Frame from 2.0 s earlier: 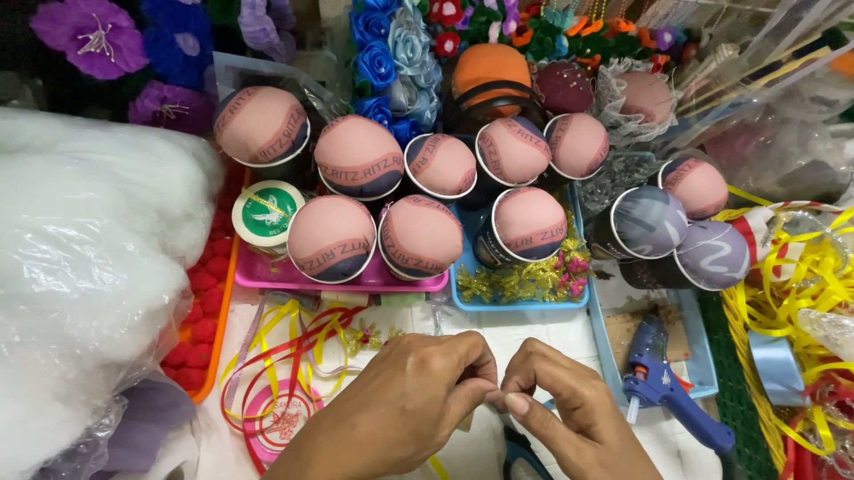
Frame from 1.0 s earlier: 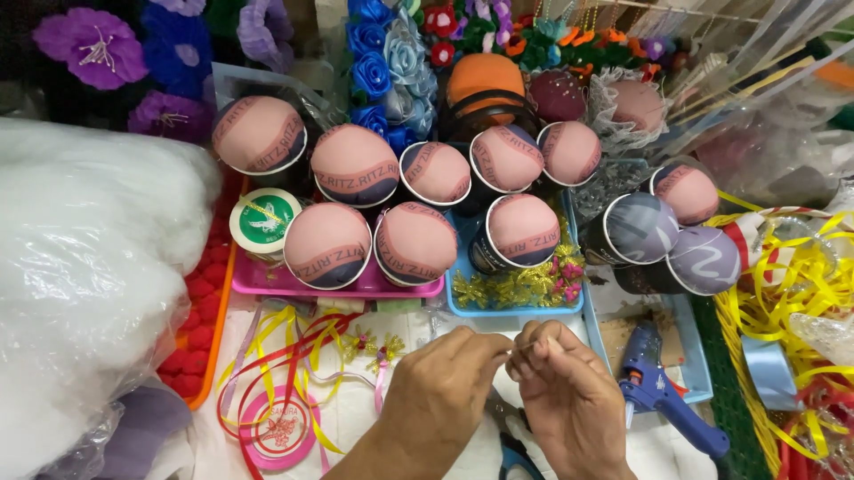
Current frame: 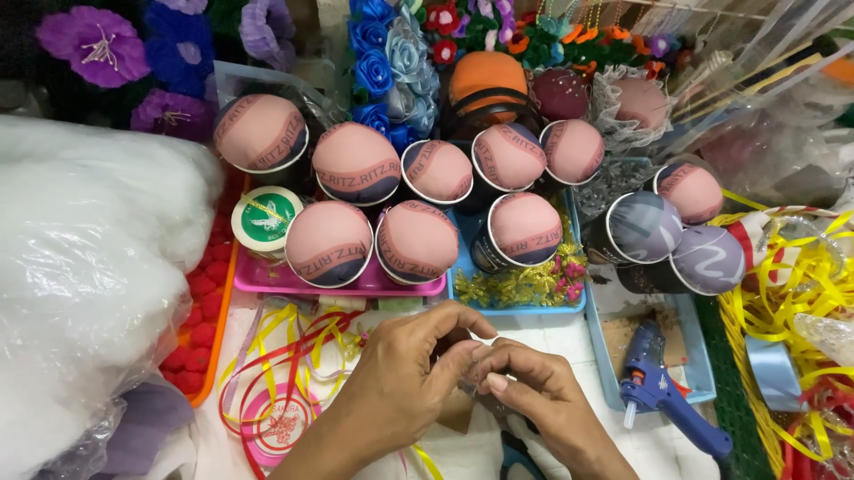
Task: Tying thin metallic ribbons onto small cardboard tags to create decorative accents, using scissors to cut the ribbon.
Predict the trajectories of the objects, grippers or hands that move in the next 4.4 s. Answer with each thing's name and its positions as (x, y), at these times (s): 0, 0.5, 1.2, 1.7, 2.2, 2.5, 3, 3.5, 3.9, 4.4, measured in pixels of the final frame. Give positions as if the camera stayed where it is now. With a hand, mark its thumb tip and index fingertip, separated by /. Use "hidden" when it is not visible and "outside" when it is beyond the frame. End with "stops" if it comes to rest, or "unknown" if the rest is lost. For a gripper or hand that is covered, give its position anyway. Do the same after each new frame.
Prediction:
needle with thin thread: (483, 360) (477, 354) (501, 361) (504, 344) (496, 341) (494, 344) (494, 344) (497, 353) stops
left hand: (474, 345)/(490, 338) (478, 335)/(481, 335) (479, 353)/(487, 348) (490, 347)/(487, 350) (482, 357)/(489, 358) (480, 342)/(479, 351) (481, 344)/(484, 348) stops
right hand: (489, 380)/(481, 386) (487, 380)/(496, 391) (518, 374)/(517, 384) (528, 346)/(528, 360) (501, 348)/(502, 365) (501, 354)/(494, 377) (497, 356)/(500, 377) (499, 367)/(509, 379) (517, 354)/(508, 375) (506, 361)/(518, 374)

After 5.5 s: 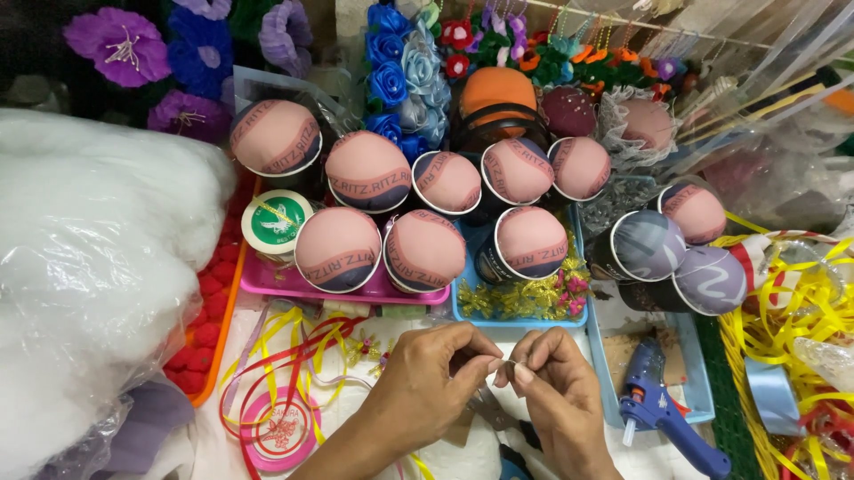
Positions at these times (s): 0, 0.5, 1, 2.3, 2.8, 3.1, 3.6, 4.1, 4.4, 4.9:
needle with thin thread: (507, 361) (499, 359) (478, 339) hidden hidden hidden hidden hidden hidden hidden
thin pink ribbon: hidden hidden hidden (397, 450) (381, 407) (397, 446) (392, 396) (400, 385) (401, 395) (381, 372)
left hand: (494, 360)/(495, 367) (489, 353)/(486, 363) (460, 319)/(462, 330) (402, 383)/(374, 367) (361, 384)/(354, 377) (410, 406)/(386, 397) (395, 399)/(389, 385) (397, 400)/(392, 395) (401, 399)/(394, 402) (378, 381)/(376, 379)
right hand: (522, 368)/(536, 370) (511, 364)/(499, 373) (519, 368)/(515, 385) unknown

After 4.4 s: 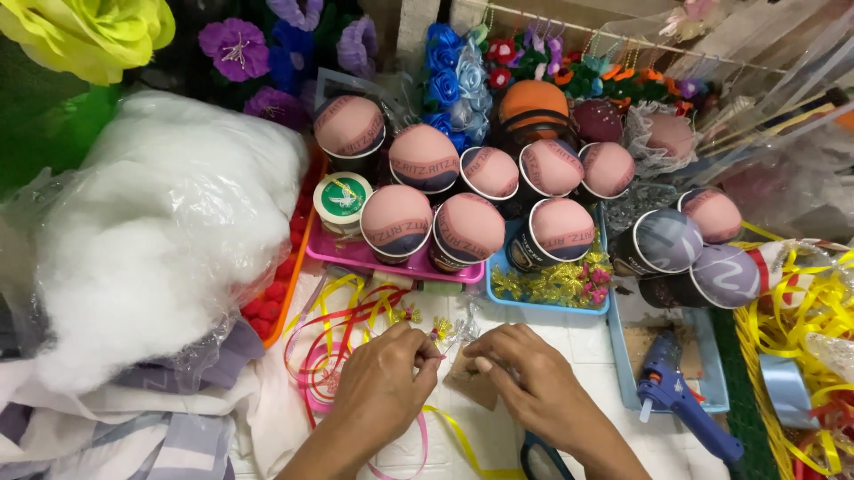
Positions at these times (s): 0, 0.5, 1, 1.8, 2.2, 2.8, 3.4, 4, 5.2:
needle with thin thread: hidden hidden (498, 302) (521, 286) (540, 289) (521, 299) (508, 289) (500, 290) hidden
thin pink ribbon: (435, 357) (421, 332) (491, 305) (511, 307) (514, 311) (509, 324) (494, 317) (492, 312) (468, 359)
left hand: (435, 360)/(429, 363) (418, 339)/(416, 338) (482, 320)/(485, 309) (507, 284)/(509, 297) (459, 306)/(455, 299) (517, 306)/(512, 325) (506, 300)/(507, 302) (496, 296)/(496, 299) (475, 339)/(476, 341)
right hand: (480, 360)/(465, 359) (465, 323)/(445, 308) (502, 295)/(508, 298) (543, 280)/(533, 290) (554, 275)/(540, 286) (535, 297)/(525, 298) (519, 288)/(518, 287) (515, 281)/(513, 284) (762, 469)/(737, 478)

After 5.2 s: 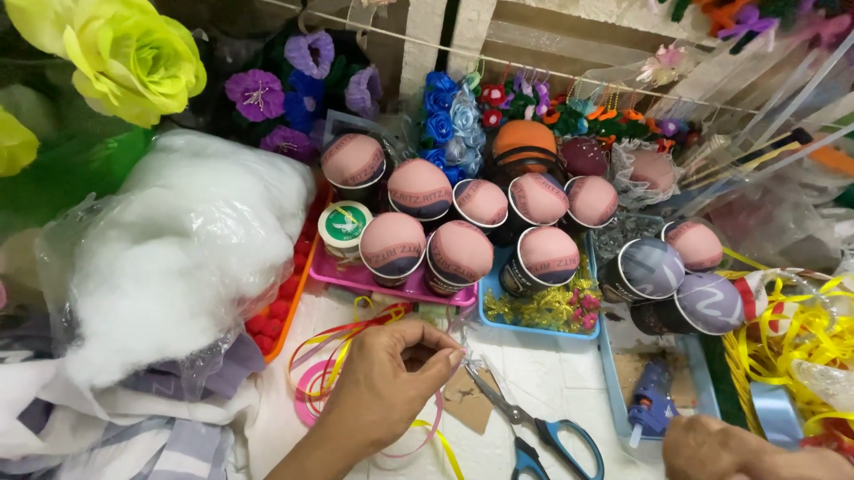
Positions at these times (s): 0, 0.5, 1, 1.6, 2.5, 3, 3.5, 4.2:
needle with thin thread: hidden hidden hidden (441, 389) (438, 368) (441, 375) stops
thin pink ribbon: (451, 373) (438, 385) (435, 392) (429, 393) (430, 373) (432, 385) (435, 391) (435, 391)
left hand: (457, 354)/(459, 356) (430, 369)/(433, 369) (430, 376)/(435, 383) (426, 378)/(433, 386) (423, 358)/(425, 355) (426, 371)/(431, 369) (429, 377)/(434, 375) (428, 379)/(436, 378)

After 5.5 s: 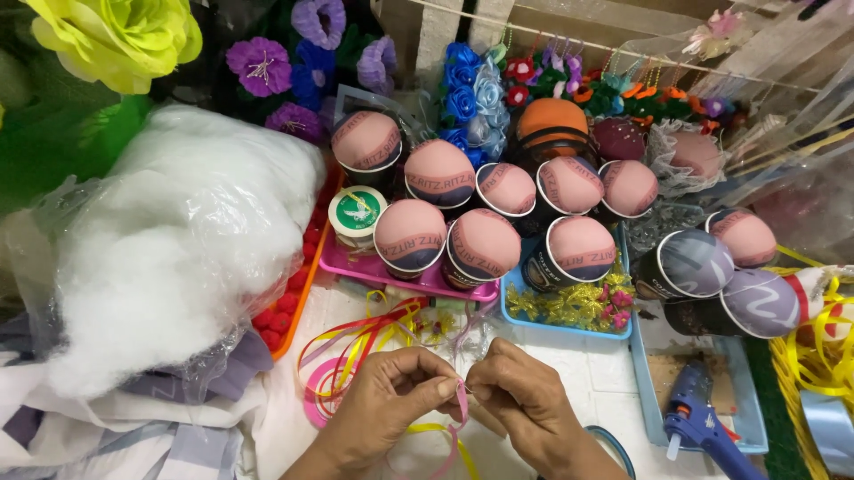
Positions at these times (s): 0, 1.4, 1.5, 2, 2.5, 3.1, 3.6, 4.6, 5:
needle with thin thread: (466, 387) (460, 381) (461, 386) (457, 392) (587, 377) (757, 404) (571, 367) (467, 406) (468, 406)
thin pink ribbon: (462, 396) (451, 393) (457, 394) (453, 400) (447, 409) (436, 384) (453, 408) (458, 419) (459, 419)
left hand: (458, 383)/(459, 387) (448, 378)/(448, 389) (454, 385)/(453, 392) (463, 393)/(452, 398) (451, 383)/(450, 389) (427, 371)/(430, 378) (447, 388)/(449, 400) (454, 403)/(457, 410) (457, 405)/(457, 411)
right hand: (477, 384)/(472, 396) (477, 380)/(484, 395) (475, 380)/(480, 397) (464, 385)/(467, 386) (630, 361)/(620, 357) outside/(841, 419) (583, 362)/(577, 374) (479, 399)/(483, 411) (480, 398)/(482, 410)

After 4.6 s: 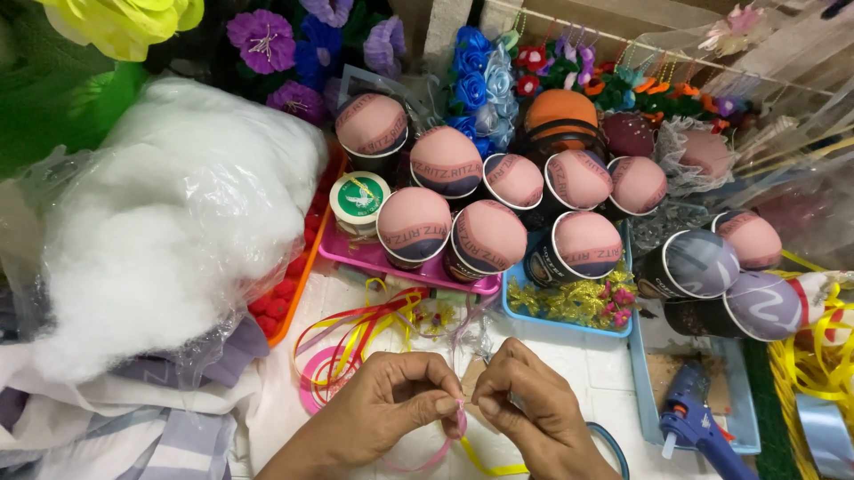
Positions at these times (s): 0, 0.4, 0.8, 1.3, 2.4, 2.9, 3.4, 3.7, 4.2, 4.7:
thin pink ribbon: (460, 416) (461, 416) (462, 418) (464, 420) (452, 395) (462, 409) (472, 438) (470, 436) (467, 428) (442, 404)
blue-handled scissors: (600, 437) (600, 437) (600, 437) (600, 437) (600, 437) (600, 437) (600, 437) (550, 434) (560, 437) (536, 433)
left hand: (457, 400)/(459, 406) (460, 402)/(459, 407) (461, 402)/(462, 411) (463, 407)/(462, 412) (453, 376)/(453, 385) (464, 391)/(463, 398) (480, 427)/(475, 428) (471, 426)/(466, 429) (466, 423)/(460, 428) (443, 400)/(440, 405)

